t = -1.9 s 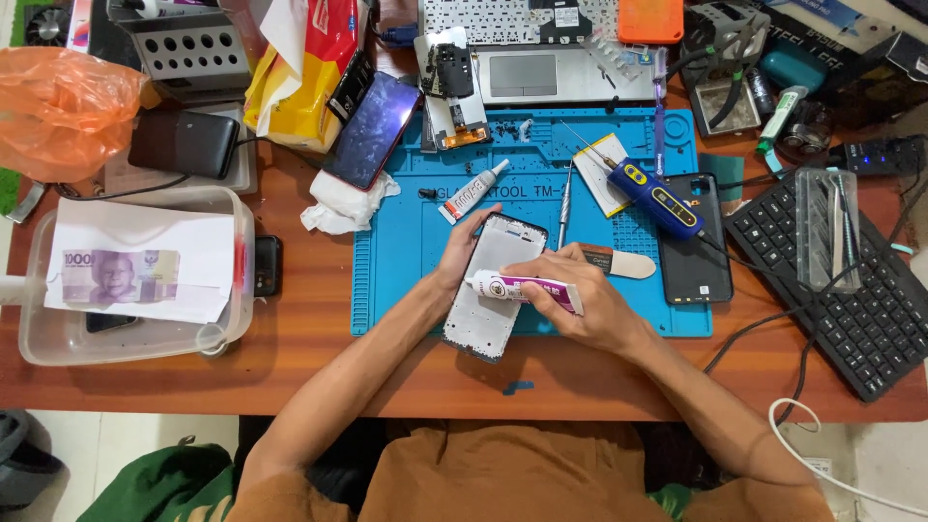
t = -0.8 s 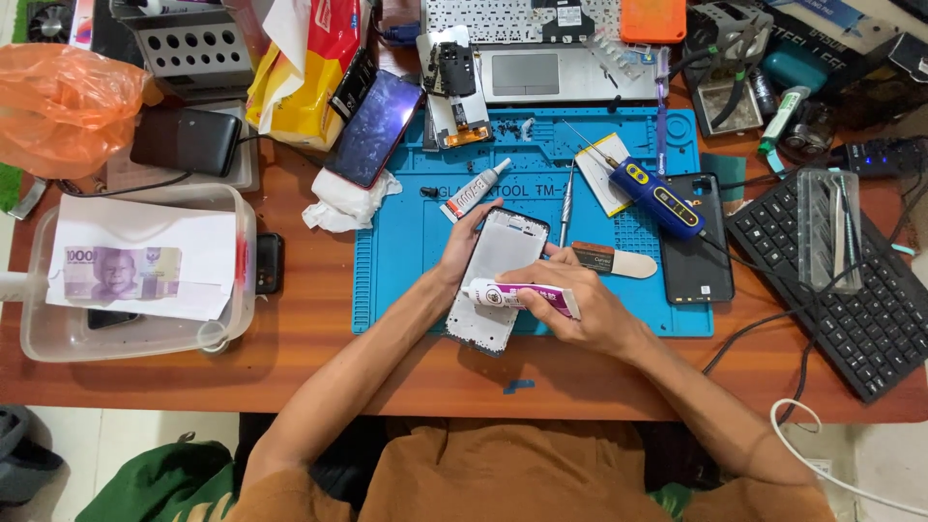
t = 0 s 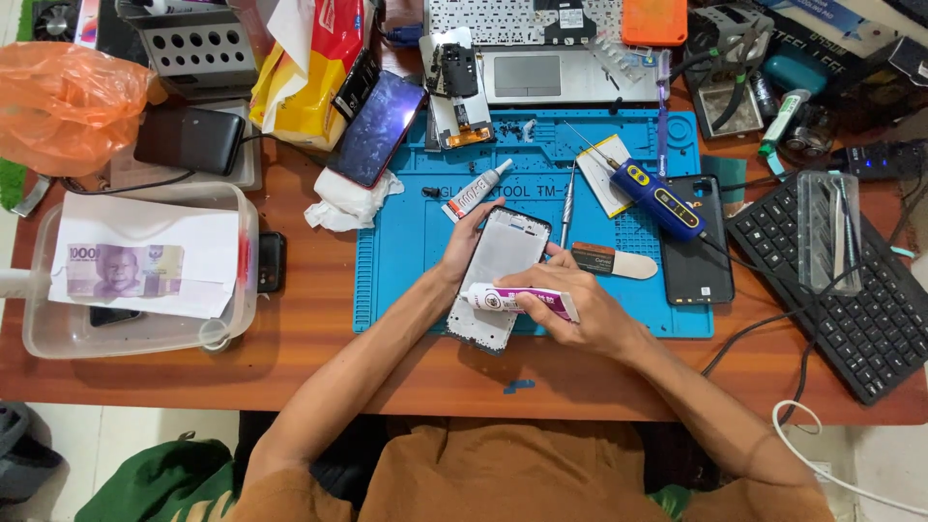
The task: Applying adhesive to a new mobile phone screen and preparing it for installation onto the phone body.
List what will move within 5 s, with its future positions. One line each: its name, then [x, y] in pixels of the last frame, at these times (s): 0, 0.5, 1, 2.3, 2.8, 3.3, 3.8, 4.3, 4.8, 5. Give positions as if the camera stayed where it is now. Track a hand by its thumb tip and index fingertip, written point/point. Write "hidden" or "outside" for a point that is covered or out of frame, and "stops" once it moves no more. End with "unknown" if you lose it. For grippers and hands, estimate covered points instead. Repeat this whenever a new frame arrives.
purple and white adhesive tube: [521, 300] [516, 306] [517, 302] [515, 304] [511, 308] stops
left hand: [489, 200]/[512, 213] [492, 200]/[527, 223] [484, 205]/[506, 198] [496, 186]/[563, 235] stops
right hand: [519, 299]/[494, 287] [515, 302]/[490, 292] [516, 297]/[490, 285] [514, 299]/[487, 290] [512, 305]/[486, 295] [508, 309]/[482, 301] [507, 310]/[482, 301] [507, 316]/[481, 306] [505, 317]/[480, 305] [509, 310]/[482, 298]

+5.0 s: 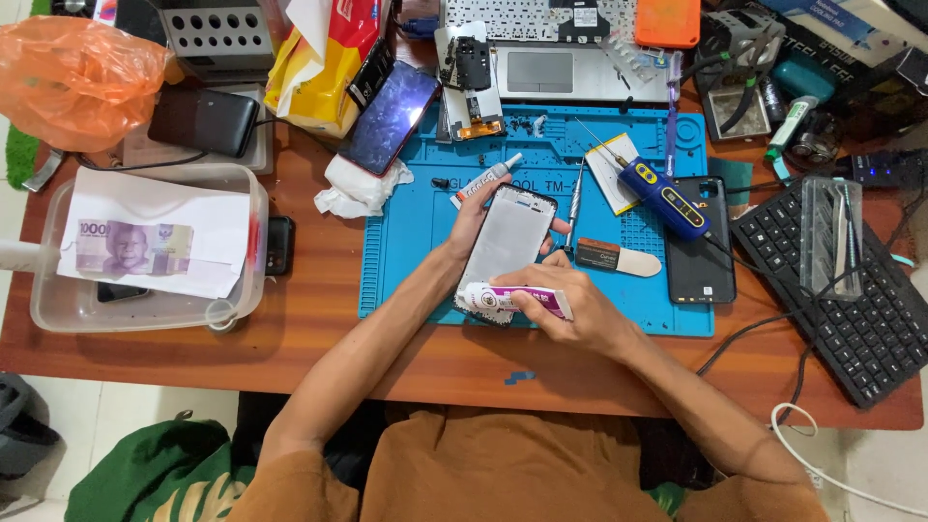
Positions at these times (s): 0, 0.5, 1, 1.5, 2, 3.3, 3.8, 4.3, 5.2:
phone body frame with silver inner plate: [505, 255] [506, 254] [505, 255] [506, 255] [503, 238] [559, 288] [540, 257] [549, 243] [545, 244]
purple and white adhesive tube: [516, 299] [520, 294] [524, 286] [525, 285] [650, 188] [640, 170] [653, 180] [614, 210] [569, 220]
left hand: [505, 176]/[571, 227] [504, 175]/[570, 225] [504, 168]/[570, 220] [504, 169]/[570, 220] [473, 169]/[545, 179] [550, 201]/[608, 264] [488, 180]/[565, 200] [487, 210]/[543, 193] [494, 219]/[530, 210]
right hand: [516, 298]/[490, 286] [519, 292]/[494, 279] [525, 284]/[502, 272] [527, 281]/[503, 271] [665, 195]/[655, 166] [607, 190]/[630, 150] [660, 181]/[640, 146] [630, 201]/[609, 185] [571, 212]/[555, 200]

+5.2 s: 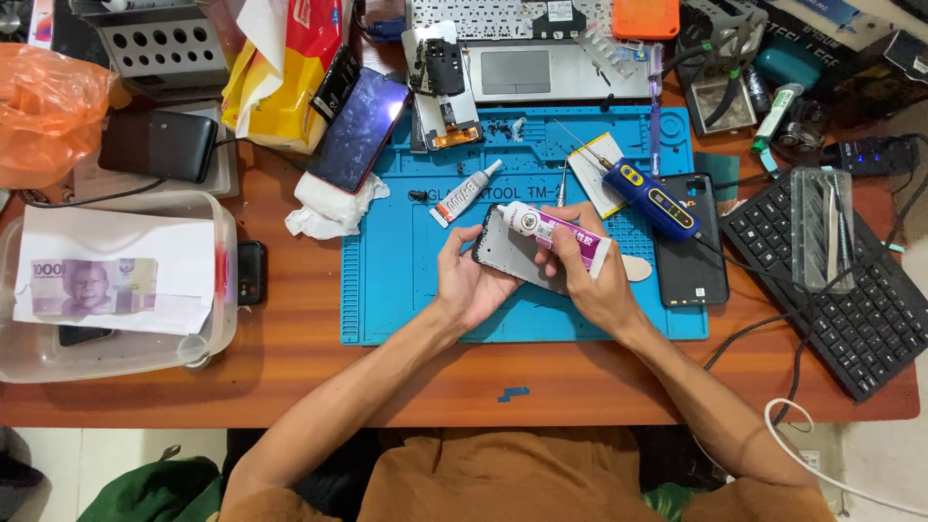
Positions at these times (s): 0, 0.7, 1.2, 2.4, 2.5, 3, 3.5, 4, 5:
left hand: [476, 232]/[514, 220] [477, 232]/[516, 222] [476, 231]/[514, 224] [476, 231]/[514, 226] [476, 231]/[515, 226] [477, 232]/[515, 227] [477, 232]/[513, 228] [479, 233]/[525, 220] [479, 231]/[534, 216]

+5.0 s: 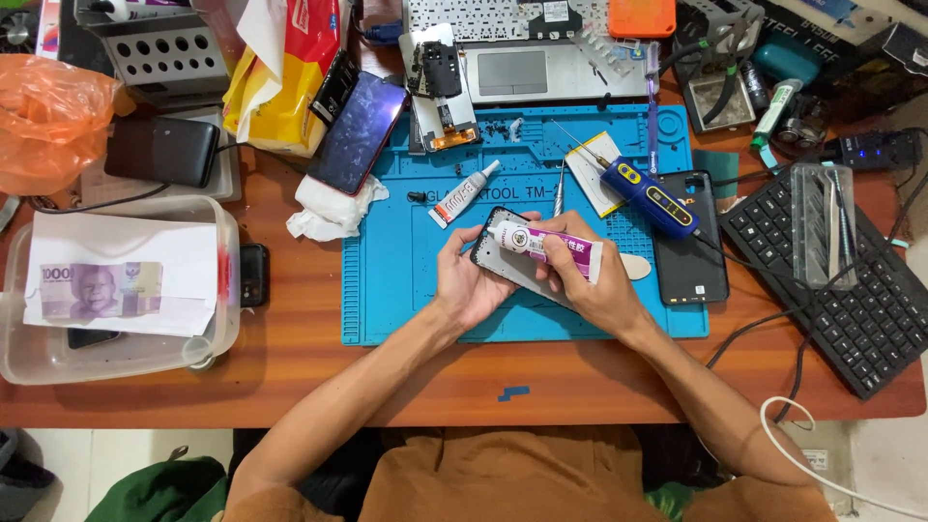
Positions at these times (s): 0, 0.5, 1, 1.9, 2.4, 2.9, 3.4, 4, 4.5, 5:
purple and white adhesive tube: [547, 245] [545, 249] [543, 252] [547, 248] [542, 253] [539, 258] [536, 260] [540, 255] [535, 262] [534, 264]
right hand: [547, 241]/[529, 228] [546, 243]/[529, 232] [545, 246]/[527, 234] [545, 243]/[527, 230] [543, 248]/[525, 237] [538, 252]/[518, 242] [536, 254]/[516, 246] [540, 251]/[521, 240] [535, 258]/[515, 250] [534, 260]/[513, 252]

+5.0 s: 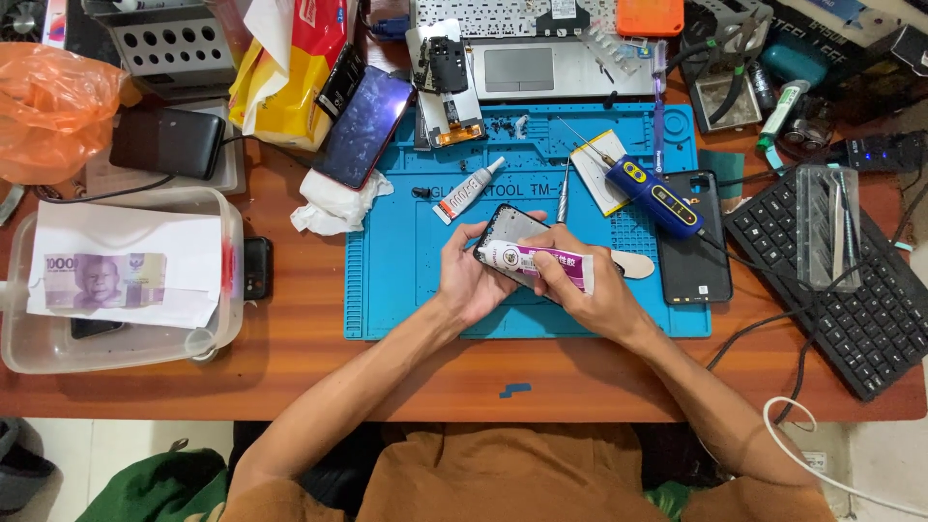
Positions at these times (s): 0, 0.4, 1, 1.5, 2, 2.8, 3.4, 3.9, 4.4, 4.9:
phone body frame with silver inner plate: [528, 246] [528, 246] [529, 246] [529, 247] [530, 246] [530, 247] [530, 247] [537, 272] stops
purple and white adhesive tube: [538, 261] [537, 262] [537, 265] [538, 266] [538, 264] [540, 263] [540, 263] [612, 218] [609, 189] [590, 196]
left hand: [482, 224]/[541, 209] [480, 225]/[541, 209] [484, 226]/[542, 210] [483, 226]/[542, 211] [484, 224]/[541, 212] [486, 222]/[542, 217] [486, 223]/[540, 218] [483, 219]/[540, 208] [474, 207]/[532, 205] [476, 208]/[518, 211]
right hand: [538, 257]/[518, 249] [539, 259]/[517, 249] [536, 260]/[514, 254] [537, 260]/[515, 254] [538, 259]/[515, 252] [537, 259]/[517, 253] [539, 257]/[520, 253] [627, 210]/[593, 193] [560, 235]/[593, 170] [541, 254]/[583, 174]

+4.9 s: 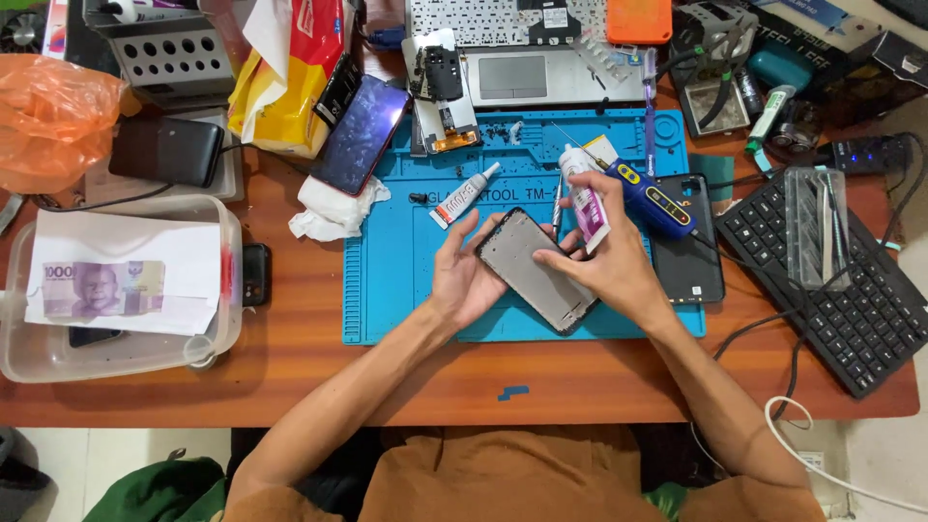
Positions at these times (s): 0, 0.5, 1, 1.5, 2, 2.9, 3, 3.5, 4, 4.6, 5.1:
phone body frame with silver inner plate: [536, 270] [541, 270] [513, 273] [503, 278] stops
purple and white adhesive tube: [584, 199] [621, 186] [600, 220] [579, 212] [573, 228] [569, 229] [568, 229] [568, 230] [568, 233] stops
left hand: [472, 211]/[514, 215] [464, 208]/[543, 208] [485, 208]/[547, 220] [495, 219]/[541, 244] stops
right hand: [537, 256]/[577, 177] [570, 209]/[614, 159] [626, 210]/[585, 192] [604, 216]/[571, 188] [584, 234]/[563, 210] [579, 234]/[560, 213] [579, 235]/[559, 213] [581, 234]/[559, 215] [577, 238]/[558, 220] stops

